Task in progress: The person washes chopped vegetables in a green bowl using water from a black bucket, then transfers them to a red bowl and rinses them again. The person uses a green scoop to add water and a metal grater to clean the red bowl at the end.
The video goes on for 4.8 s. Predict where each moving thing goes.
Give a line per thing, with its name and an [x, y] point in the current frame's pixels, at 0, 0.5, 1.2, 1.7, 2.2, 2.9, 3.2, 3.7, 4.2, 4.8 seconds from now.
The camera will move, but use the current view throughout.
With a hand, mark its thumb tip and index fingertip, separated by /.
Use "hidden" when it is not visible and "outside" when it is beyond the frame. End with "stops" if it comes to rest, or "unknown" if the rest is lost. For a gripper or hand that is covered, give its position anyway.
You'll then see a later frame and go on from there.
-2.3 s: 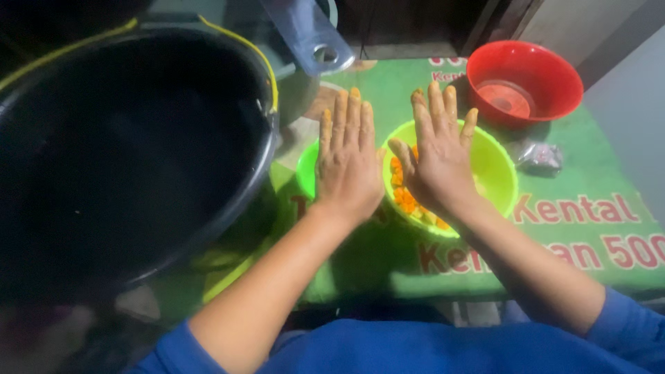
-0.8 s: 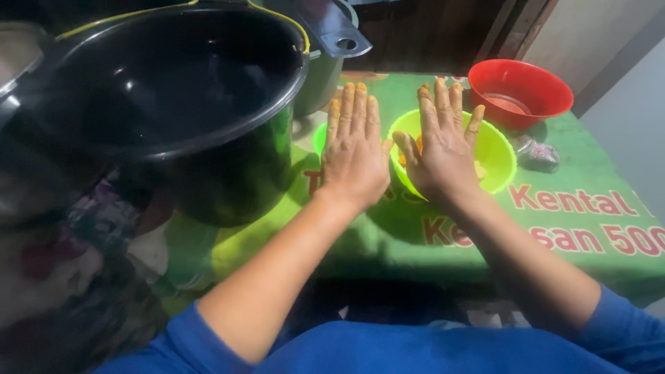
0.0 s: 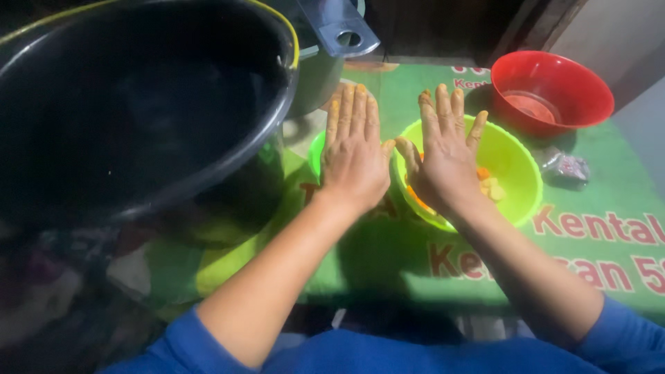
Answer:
green plastic scoop: [318, 156] [318, 156] [318, 156] [318, 156] [348, 151] outside outside outside [100, 77] [137, 72]
left hand: [392, 142]/[367, 93] [400, 103]/[372, 53] [347, 34]/outside [301, 60]/[309, 67] [302, 69]/[308, 72] [322, 32]/[304, 36] [219, 13]/[212, 20] [96, 79]/[80, 63] [157, 123]/[141, 122] [109, 103]/[79, 111]
right hand: [400, 143]/[426, 97] [404, 103]/[428, 50] [357, 34]/outside [354, 177]/[357, 157] [368, 179]/[374, 190] [335, 1]/outside [250, 9]/[261, 8] [233, 39]/[247, 41] [240, 37]/[248, 46] [260, 26]/[260, 45]

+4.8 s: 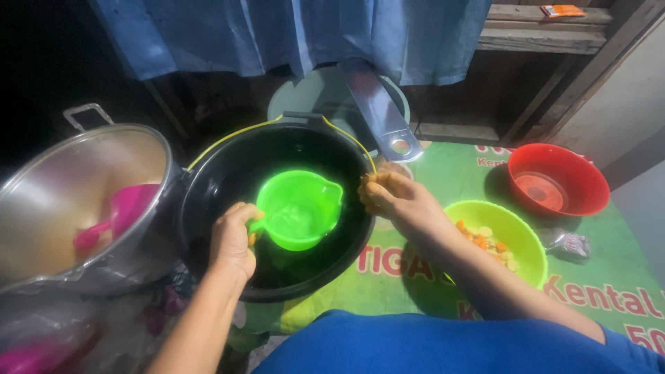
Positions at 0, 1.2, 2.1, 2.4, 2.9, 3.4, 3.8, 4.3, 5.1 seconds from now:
green plastic scoop: [298, 210] [463, 164] [528, 231] [519, 234] [540, 226] [543, 203] [508, 192] [488, 195] [472, 199]
lime green bowl: [494, 246] [494, 246] [494, 246] [494, 246] [494, 246] [494, 246] [499, 248] [479, 249] [446, 252]
left hand: [258, 212]/[244, 220] [393, 151]/[384, 158] [457, 214]/[449, 222] [460, 218]/[445, 222] [494, 222]/[486, 211] [505, 238]/[505, 226] [456, 191]/[440, 193] [436, 195]/[421, 200] [426, 199]/[412, 201]
right hand: [371, 183]/[361, 182] [506, 167]/[487, 159] [498, 234]/[492, 226] [485, 241]/[475, 231] [481, 235]/[471, 227] [496, 256]/[483, 248] [484, 309]/[471, 292] [470, 310]/[451, 293] [451, 306]/[427, 284]

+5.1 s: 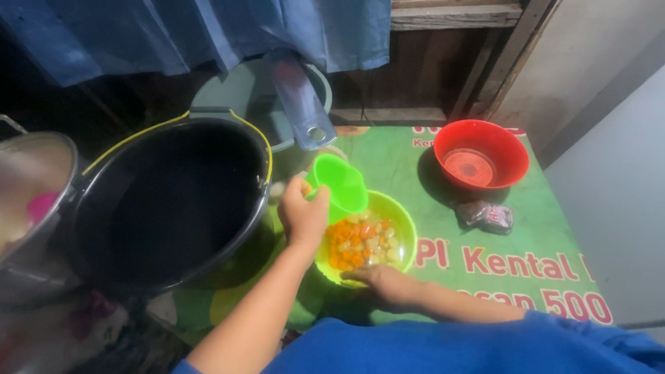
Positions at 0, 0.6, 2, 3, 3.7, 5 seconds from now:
green plastic scoop: [339, 188] [350, 183] [352, 193] [187, 125] [184, 185] [317, 180]
red plastic bowl: [480, 155] [480, 155] [472, 248] [457, 247] stops
left hand: [325, 189]/[311, 193] [333, 185]/[320, 193] [336, 196]/[324, 202] [173, 134]/[153, 146] [155, 175]/[149, 184] [330, 203]/[327, 191]
right hand: [369, 291]/[346, 273] [455, 181]/[448, 181] [501, 298]/[503, 301] [323, 214]/[320, 206] [309, 213]/[309, 206] [370, 237]/[363, 236]

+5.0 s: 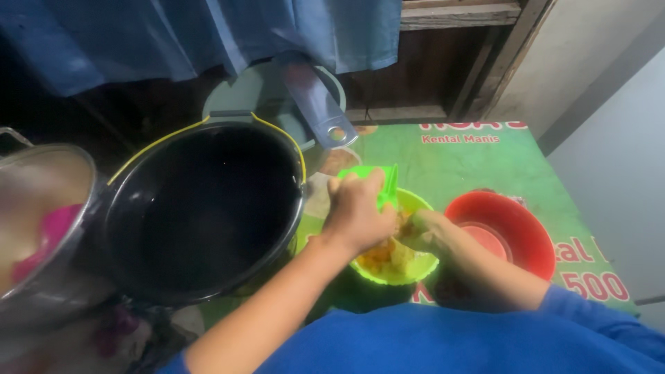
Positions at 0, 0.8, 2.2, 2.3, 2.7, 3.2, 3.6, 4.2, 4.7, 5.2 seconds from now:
green plastic scoop: [372, 184] [366, 181] [208, 197] [223, 202] [248, 217] [237, 211] [240, 217] [247, 223] stops
chopped orange and pale vegetables: [388, 252] [388, 252] [388, 252] [388, 252] [388, 252] [388, 252] [388, 252] [382, 240] [388, 236] [389, 222]
left hand: [386, 206]/[382, 194] [383, 207]/[377, 194] [247, 220]/[240, 216] [260, 225]/[251, 220] [254, 211]/[253, 212] [263, 224]/[263, 235] [293, 245]/[291, 258] [387, 268]/[375, 254] [388, 267]/[378, 220] [391, 243]/[373, 216]
right hand: [411, 237]/[402, 237] [401, 233]/[399, 234] [384, 225]/[377, 220] [384, 224]/[376, 219] [379, 222]/[375, 219] [380, 226]/[375, 224] [392, 236]/[387, 231] [400, 253]/[401, 236] [397, 262]/[389, 220] [391, 234]/[391, 206]

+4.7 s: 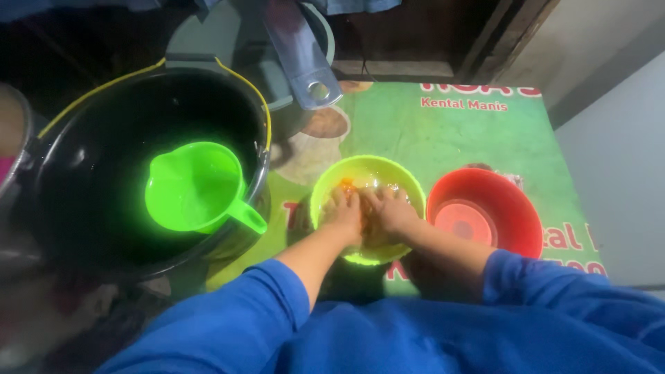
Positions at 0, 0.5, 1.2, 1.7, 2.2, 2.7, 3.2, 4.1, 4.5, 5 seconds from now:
chopped orange and pale vegetables: [364, 208] [364, 193] [359, 207] [359, 207] [361, 203] [364, 206] [367, 209] [367, 210] [361, 213] [359, 207]
left hand: [357, 241]/[353, 192] [362, 217]/[348, 186] [371, 200]/[350, 200] [368, 227]/[351, 183] [360, 208]/[333, 180] [366, 228]/[343, 197] [363, 227]/[348, 185] [362, 235]/[350, 182] [363, 212]/[365, 207] [363, 246]/[349, 188]
right hand: [366, 238]/[364, 192] [363, 208]/[368, 177] [368, 210]/[371, 191] [365, 236]/[361, 190] [366, 206]/[368, 179] [362, 230]/[368, 192] [369, 234]/[357, 198] [369, 231]/[354, 185] [369, 216]/[363, 196] [367, 236]/[357, 195]

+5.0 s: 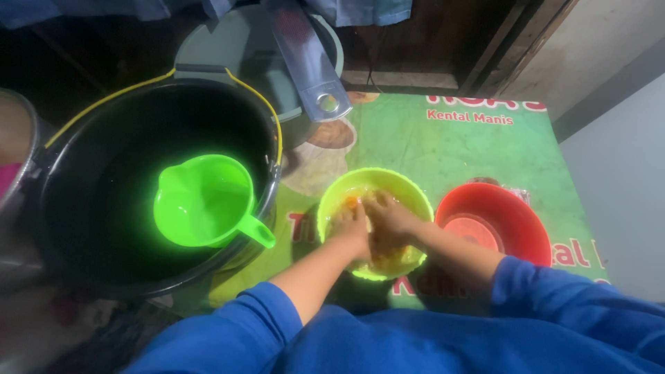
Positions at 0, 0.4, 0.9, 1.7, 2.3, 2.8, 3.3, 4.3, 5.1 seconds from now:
left hand: [371, 261]/[357, 200] [370, 219]/[371, 215] [364, 257]/[358, 197] [364, 263]/[360, 205] [370, 224]/[356, 187] [373, 230]/[362, 212] [374, 239]/[359, 191] [375, 249]/[360, 201] [374, 249]/[362, 206]
right hand: [375, 250]/[364, 207] [372, 221]/[367, 222] [375, 249]/[372, 194] [377, 254]/[366, 209] [371, 230]/[364, 184] [383, 239]/[374, 233] [377, 251]/[364, 200] [376, 241]/[379, 214] [376, 248]/[376, 218]

